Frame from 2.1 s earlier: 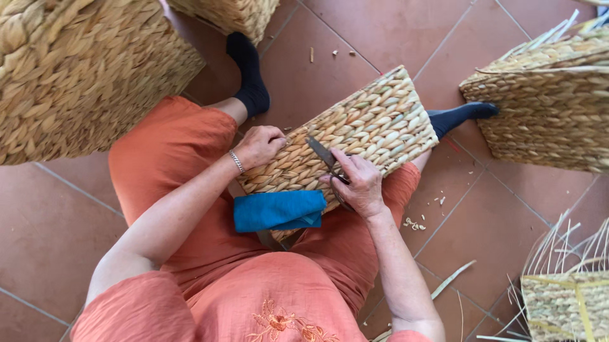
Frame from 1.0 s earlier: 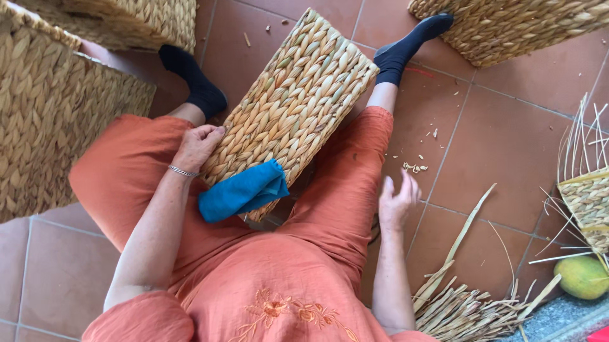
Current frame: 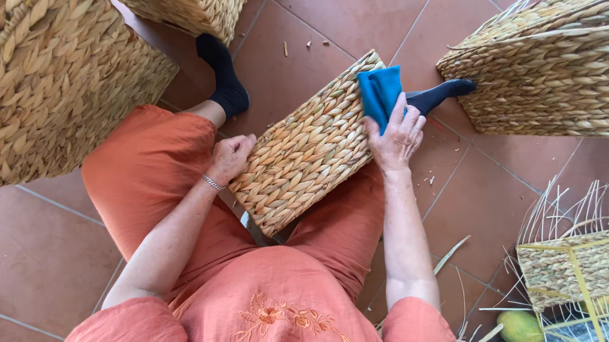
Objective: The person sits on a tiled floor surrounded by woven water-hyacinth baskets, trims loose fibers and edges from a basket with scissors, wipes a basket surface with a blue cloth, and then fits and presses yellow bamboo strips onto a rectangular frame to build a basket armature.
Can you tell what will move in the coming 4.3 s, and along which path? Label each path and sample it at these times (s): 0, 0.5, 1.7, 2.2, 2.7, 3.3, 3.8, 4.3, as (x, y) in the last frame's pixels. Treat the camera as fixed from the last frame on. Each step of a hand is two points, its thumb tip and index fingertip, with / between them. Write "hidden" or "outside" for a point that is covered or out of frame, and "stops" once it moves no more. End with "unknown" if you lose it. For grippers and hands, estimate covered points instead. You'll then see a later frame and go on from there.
woven rectangular basket: (306, 147) (322, 139) (308, 143) (363, 117) (335, 125) (337, 133) (351, 135) (349, 126)
folded blue cloth: (381, 95) (281, 177) (413, 122) (457, 150) (337, 209) (400, 43) (326, 140) (296, 205)
left hand: (252, 138)/(249, 148) (253, 142)/(252, 145) (302, 93)/(297, 89) (292, 111)/(294, 113) (243, 182)/(257, 159) (273, 158)/(285, 164) (278, 158)/(282, 172) (269, 156)/(282, 169)
right hand: (367, 120)/(403, 96) (304, 185)/(298, 173) (420, 124)/(416, 117) (451, 174)/(464, 154) (343, 233)/(360, 212) (400, 72)/(423, 51) (361, 158)/(356, 138) (325, 232)/(318, 203)

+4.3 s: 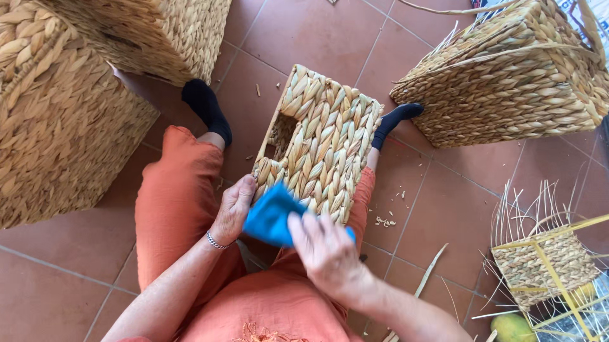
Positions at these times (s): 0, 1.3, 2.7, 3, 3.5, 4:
woven rectangular basket: (319, 147) (302, 157) (245, 129) (225, 128) (263, 134) outside
folded blue cloth: (278, 217) (304, 124) (309, 184) (314, 184) (339, 184) outside
left hand: (250, 180)/(263, 191) (244, 183)/(259, 180) (166, 162)/(176, 154) (121, 142)/(140, 148) (167, 152)/(172, 146) outside
right hand: (306, 240)/(297, 212) (324, 154)/(326, 128) (308, 178)/(309, 178) (320, 172)/(308, 173) (351, 160)/(338, 158) outside

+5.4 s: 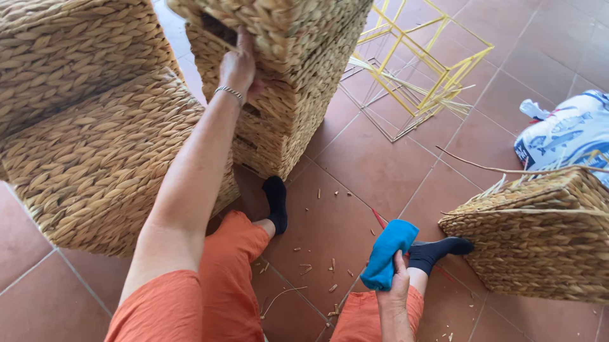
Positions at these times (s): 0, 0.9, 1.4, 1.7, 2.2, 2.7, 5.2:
woven rectangular basket: (276, 33) (256, 67) (256, 67) (256, 67) (256, 67) (256, 67) hidden
folded blue cloth: (388, 254) (391, 301) (364, 273) (374, 206) (399, 129) (406, 151) outside
yellow rectangular basket frame: (423, 57) (423, 57) (423, 57) (423, 57) (410, 91) (421, 93) hidden
bundle of thin pale strips: (419, 90) (419, 90) (419, 90) (419, 90) (419, 90) (421, 93) (355, 194)
left hand: (241, 25)/(255, 63) (291, 112)/(288, 110) (301, 144)/(302, 140) (286, 148)/(286, 143) (230, 189)/(234, 183) (256, 175)/(262, 163) unknown
right hand: (400, 252)/(393, 243) (403, 298)/(389, 292) (360, 269)/(363, 266) (370, 206)/(379, 198) (392, 130)/(405, 122) (401, 152)/(415, 150) outside

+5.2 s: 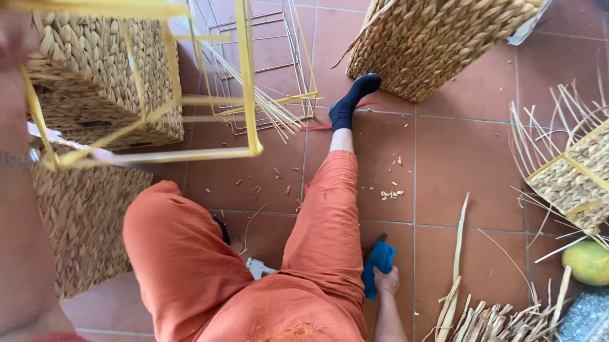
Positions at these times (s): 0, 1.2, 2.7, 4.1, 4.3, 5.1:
folded blue cloth: (378, 269) outside outside (218, 208) (39, 215) hidden
yellow rectangular basket frame: hidden (273, 209) (269, 204) (223, 263) (223, 263) (238, 203)
right hand: (372, 261)/(392, 259) (457, 340)/outside (430, 309)/(437, 311) (256, 239)/(257, 212) (278, 186)/(283, 173) (299, 180)/(299, 171)

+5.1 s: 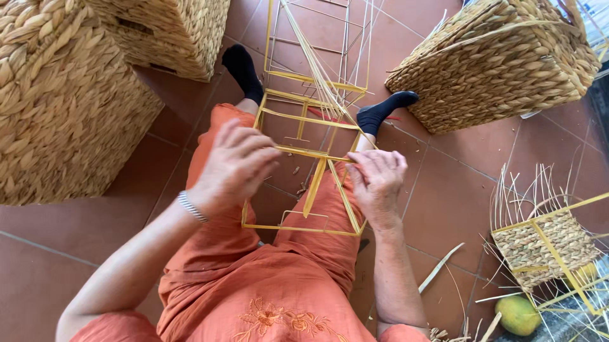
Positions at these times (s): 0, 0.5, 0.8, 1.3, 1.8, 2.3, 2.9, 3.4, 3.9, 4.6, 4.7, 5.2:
yellow rectangular basket frame: (304, 166) (317, 164) (317, 163) (320, 168) (327, 166) (315, 165) (314, 163) (311, 163) (289, 149) (262, 165) (251, 176) (269, 173)
left hand: (268, 163)/(272, 152) (299, 164)/(304, 155) (308, 155)/(304, 155) (299, 162)/(294, 157) (284, 154)/(287, 143) (310, 182)/(311, 172) (313, 172)/(322, 171) (313, 171)/(310, 168) (279, 160)/(282, 143) (223, 150)/(239, 133) (194, 153)/(214, 134) (187, 153)/(214, 139)
right hand: (347, 165)/(351, 156) (328, 161)/(329, 152) (333, 165)/(327, 151) (353, 169)/(350, 155) (376, 170)/(384, 152) (310, 195)/(315, 188) (302, 206)/(303, 202) (294, 206)/(303, 201) (299, 203)/(312, 188) (349, 187)/(357, 180) (347, 184)/(362, 175) (373, 187)/(371, 173)

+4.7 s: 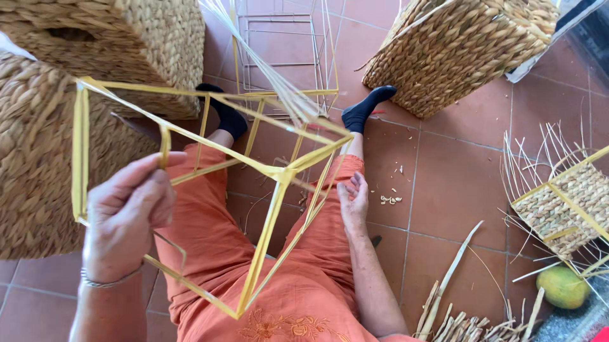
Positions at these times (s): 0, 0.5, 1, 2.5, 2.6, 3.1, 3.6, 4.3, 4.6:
yellow rectangular basket frame: (214, 185) (242, 172) (287, 178) (284, 163) stops
left hand: (161, 176)/(177, 156) (152, 176)/(175, 159) (157, 155)/(173, 154) (308, 198)/(310, 192) (312, 198)/(311, 193) (313, 203)/(314, 199) (321, 200)/(321, 197) (300, 183)/(303, 175) (291, 195)/(287, 189)
right hand: (340, 184)/(354, 173) (362, 181)/(360, 167) (431, 204)/(427, 188) (379, 229)/(375, 220) (373, 231)/(374, 222) (349, 208)/(354, 201) (343, 207)/(346, 206) (329, 198)/(333, 192) (323, 197)/(330, 198)

